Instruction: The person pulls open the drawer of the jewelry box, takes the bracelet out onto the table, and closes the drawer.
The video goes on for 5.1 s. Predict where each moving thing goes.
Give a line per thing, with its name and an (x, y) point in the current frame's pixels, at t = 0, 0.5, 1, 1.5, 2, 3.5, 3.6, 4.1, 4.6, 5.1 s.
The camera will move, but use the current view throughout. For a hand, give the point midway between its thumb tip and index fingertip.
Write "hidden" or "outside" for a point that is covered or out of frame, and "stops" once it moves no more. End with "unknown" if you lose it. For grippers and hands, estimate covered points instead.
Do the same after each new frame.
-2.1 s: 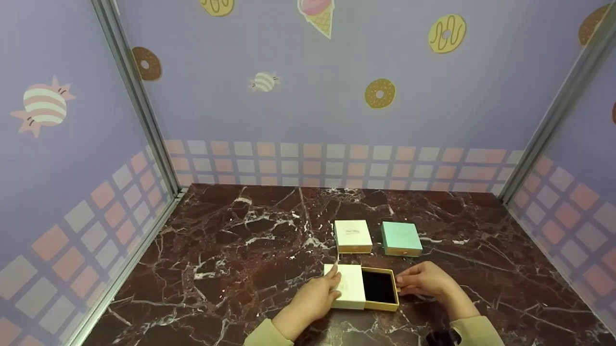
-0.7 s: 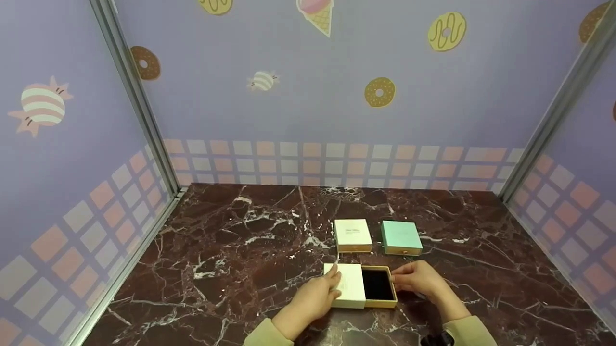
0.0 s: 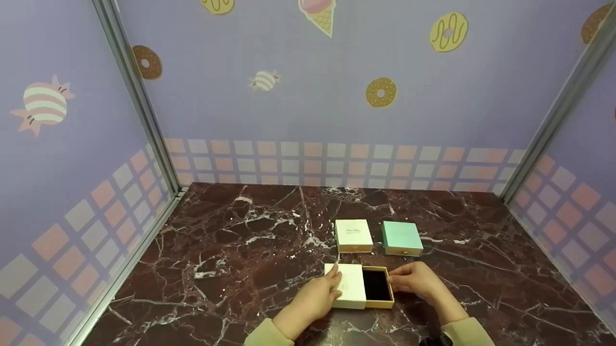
right hand: (383, 276) (382, 275) (380, 275) (377, 275) (376, 275) (371, 275) (371, 275) (368, 275) stops

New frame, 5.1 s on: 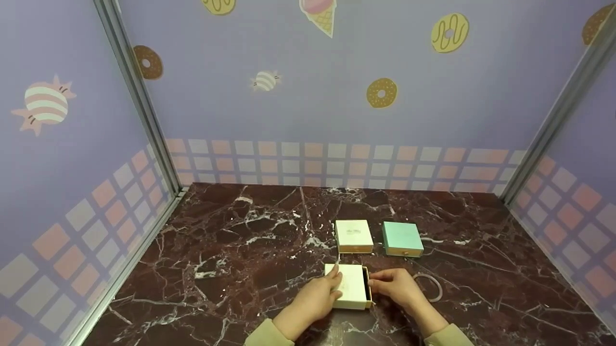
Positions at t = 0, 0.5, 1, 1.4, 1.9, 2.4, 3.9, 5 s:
cream jewelry box with drawer: (348, 286) (348, 287) (347, 286) (347, 286) (347, 286) (347, 286) (345, 285) (333, 281)
right hand: (364, 277) (362, 277) (360, 278) (359, 277) (358, 278) (358, 277) (351, 262) (344, 274)

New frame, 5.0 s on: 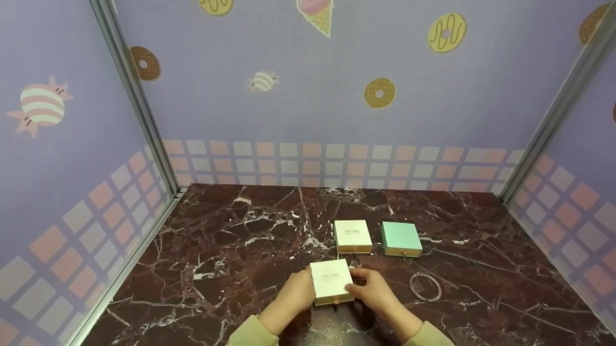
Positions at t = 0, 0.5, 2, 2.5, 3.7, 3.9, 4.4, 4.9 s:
cream jewelry box with drawer: (332, 282) (329, 280) (296, 239) stops
right hand: (343, 274) (339, 274) (307, 234) (307, 230) (341, 207) (350, 208) (361, 216) (360, 225)

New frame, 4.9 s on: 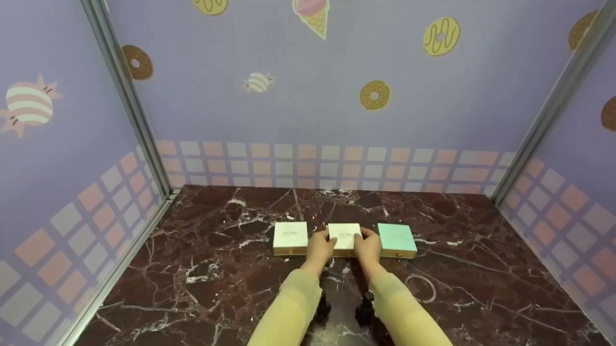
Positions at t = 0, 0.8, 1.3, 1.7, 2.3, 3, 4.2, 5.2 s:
cream jewelry box with drawer: (345, 239) (343, 245) (342, 254) (341, 265) (343, 278) stops
left hand: (329, 229) (327, 234) (325, 242) (324, 252) (323, 265) (323, 266) (328, 269) (327, 271)
right hand: (356, 227) (354, 233) (353, 242) (352, 253) (353, 266) (352, 267) (359, 283) (354, 277)

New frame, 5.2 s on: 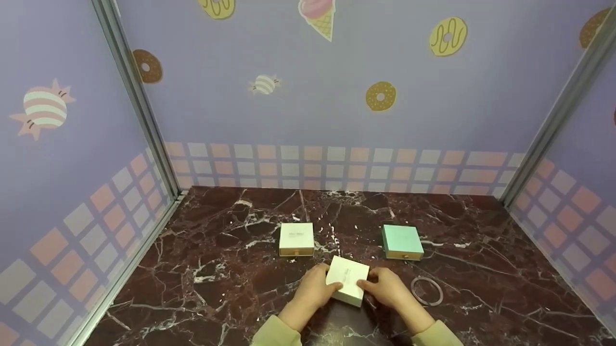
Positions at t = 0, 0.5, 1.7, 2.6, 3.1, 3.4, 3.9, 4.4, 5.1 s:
right hand: (360, 279) (356, 274) (358, 269) (361, 266) (363, 272) (362, 276) (363, 277) stops

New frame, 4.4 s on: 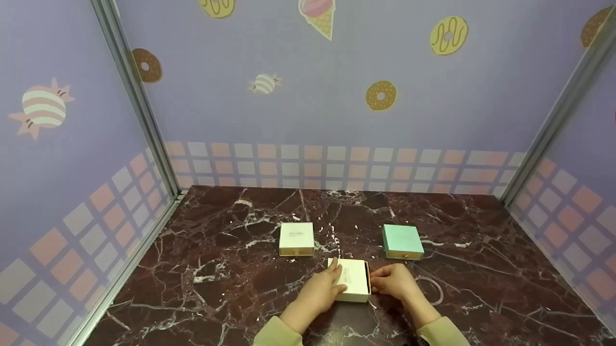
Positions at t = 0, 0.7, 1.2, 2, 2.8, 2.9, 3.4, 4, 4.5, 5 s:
cream jewelry box with drawer: (349, 280) (350, 279) (351, 280) (354, 280) (357, 280) (357, 280) (360, 281) stops
right hand: (366, 277) (368, 277) (370, 278) (376, 278) (383, 278) (383, 278) (389, 278) (392, 278) stops

